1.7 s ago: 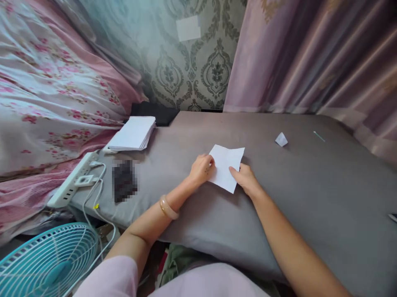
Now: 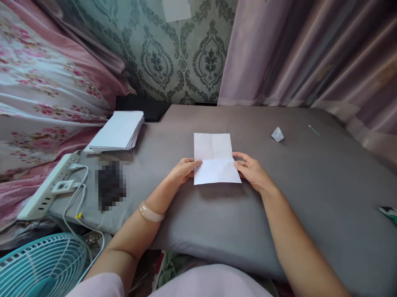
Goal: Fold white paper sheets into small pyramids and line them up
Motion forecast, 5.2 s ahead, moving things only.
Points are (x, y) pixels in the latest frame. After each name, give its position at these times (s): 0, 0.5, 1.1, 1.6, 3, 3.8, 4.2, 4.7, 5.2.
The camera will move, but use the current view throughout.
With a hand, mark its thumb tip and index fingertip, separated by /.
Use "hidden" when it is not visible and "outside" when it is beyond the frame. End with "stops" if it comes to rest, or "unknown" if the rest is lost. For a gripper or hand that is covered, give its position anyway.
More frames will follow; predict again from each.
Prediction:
left hand: (204, 161)/(204, 163) (202, 162)/(199, 164) (195, 155)/(194, 159) (203, 166)/(209, 168) (206, 156)/(204, 152) (210, 164)/(209, 166) (211, 163)/(207, 165) (210, 164)/(208, 158) (209, 178)/(216, 171)
right hand: (234, 163)/(231, 155) (231, 171)/(227, 166) (228, 161)/(234, 167) (229, 161)/(234, 166) (231, 155)/(232, 151) (237, 160)/(234, 167) (231, 162)/(233, 170) (230, 166)/(232, 172) (216, 176)/(214, 166)

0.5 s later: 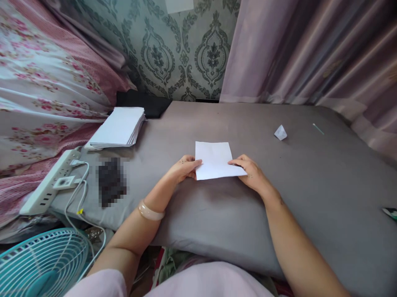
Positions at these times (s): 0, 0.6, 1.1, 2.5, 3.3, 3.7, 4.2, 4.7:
white paper sheet: (215, 161) (217, 153) (217, 154) (220, 157) stops
left hand: (203, 160)/(200, 162) (197, 152)/(195, 157) (204, 164)/(210, 166) (207, 154)/(206, 150) (211, 163)/(210, 164) (212, 161)/(208, 163) (211, 162)/(210, 156) (210, 176)/(217, 170)
right hand: (232, 169)/(228, 164) (229, 159)/(236, 165) (230, 159)/(236, 164) (233, 153)/(234, 150) (239, 158)/(235, 165) (232, 161)/(234, 168) (231, 164)/(233, 170) (217, 174)/(215, 165)

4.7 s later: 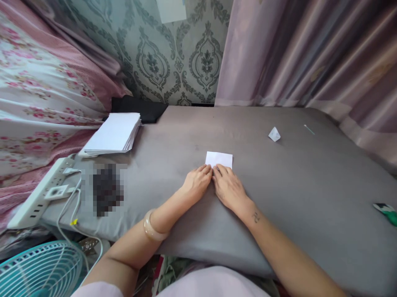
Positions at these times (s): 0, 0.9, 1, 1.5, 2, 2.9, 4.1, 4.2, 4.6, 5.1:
white paper sheet: (219, 160) (219, 161) (219, 161) (214, 147) (215, 154) (216, 143) (211, 160) stops
left hand: (207, 180)/(214, 173) (206, 162)/(206, 162) (208, 164)/(206, 162) (203, 156)/(197, 155) (203, 156)/(196, 155) (200, 156)/(201, 154) (205, 177)/(208, 178) (205, 176)/(208, 175) (206, 171)/(207, 173) (206, 169)/(205, 172)
right hand: (215, 177)/(212, 168) (227, 171)/(229, 168) (227, 171)/(229, 167) (225, 162)/(237, 148) (228, 158)/(231, 152) (232, 157)/(239, 146) (226, 175)/(220, 171) (224, 174)/(220, 171) (222, 167)/(222, 170) (222, 165)/(227, 168)

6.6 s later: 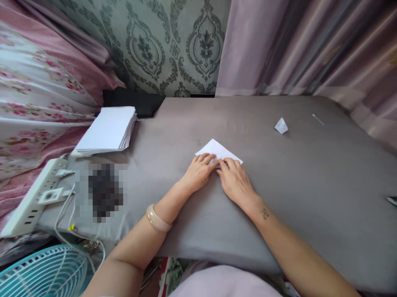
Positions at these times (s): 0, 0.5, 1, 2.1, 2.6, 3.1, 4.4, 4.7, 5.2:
left hand: (210, 168)/(220, 162) (198, 159)/(198, 149) (203, 176)/(210, 167) (215, 159)/(213, 159) (213, 158)/(212, 156) (213, 156)/(213, 154) (196, 142)/(195, 141) (205, 148)/(208, 149) (205, 148)/(208, 148)
right hand: (221, 170)/(217, 162) (216, 171)/(216, 160) (222, 163)/(218, 160) (233, 174)/(222, 174) (234, 172)/(222, 171) (229, 172)/(220, 172) (218, 165)/(216, 167) stops

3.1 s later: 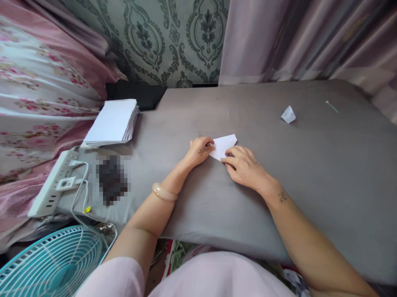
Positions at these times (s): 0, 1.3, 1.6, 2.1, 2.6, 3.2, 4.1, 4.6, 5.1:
left hand: (213, 147)/(214, 145) (197, 134)/(196, 133) (206, 139)/(209, 140) (206, 140)/(209, 140) (213, 145)/(213, 145) (212, 147)/(216, 148) (214, 146)/(216, 145) (217, 145)/(219, 145) (222, 146)/(221, 148)
right hand: (230, 164)/(221, 163) (219, 156)/(217, 159) (219, 156)/(216, 158) (219, 156)/(217, 159) (220, 156)/(216, 158) (221, 154)/(222, 144) (237, 143)/(232, 141) (236, 143)/(231, 145) (239, 145)/(230, 145)

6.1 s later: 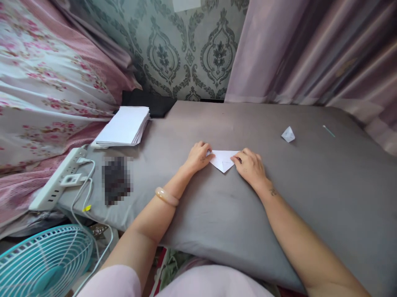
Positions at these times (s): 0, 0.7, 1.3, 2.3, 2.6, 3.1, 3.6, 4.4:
left hand: (213, 155)/(211, 154) (211, 149)/(211, 149) (217, 161)/(215, 161) (215, 161)/(214, 162) (213, 159)/(210, 161) (212, 158)/(208, 161) (211, 158)/(207, 160) (214, 167)/(225, 164)
right hand: (233, 156)/(234, 160) (236, 156)/(239, 142) (241, 159)/(238, 153) (242, 165)/(240, 165) (243, 162)/(244, 164) (243, 161)/(245, 166) (243, 161)/(246, 166) (224, 166)/(224, 158)

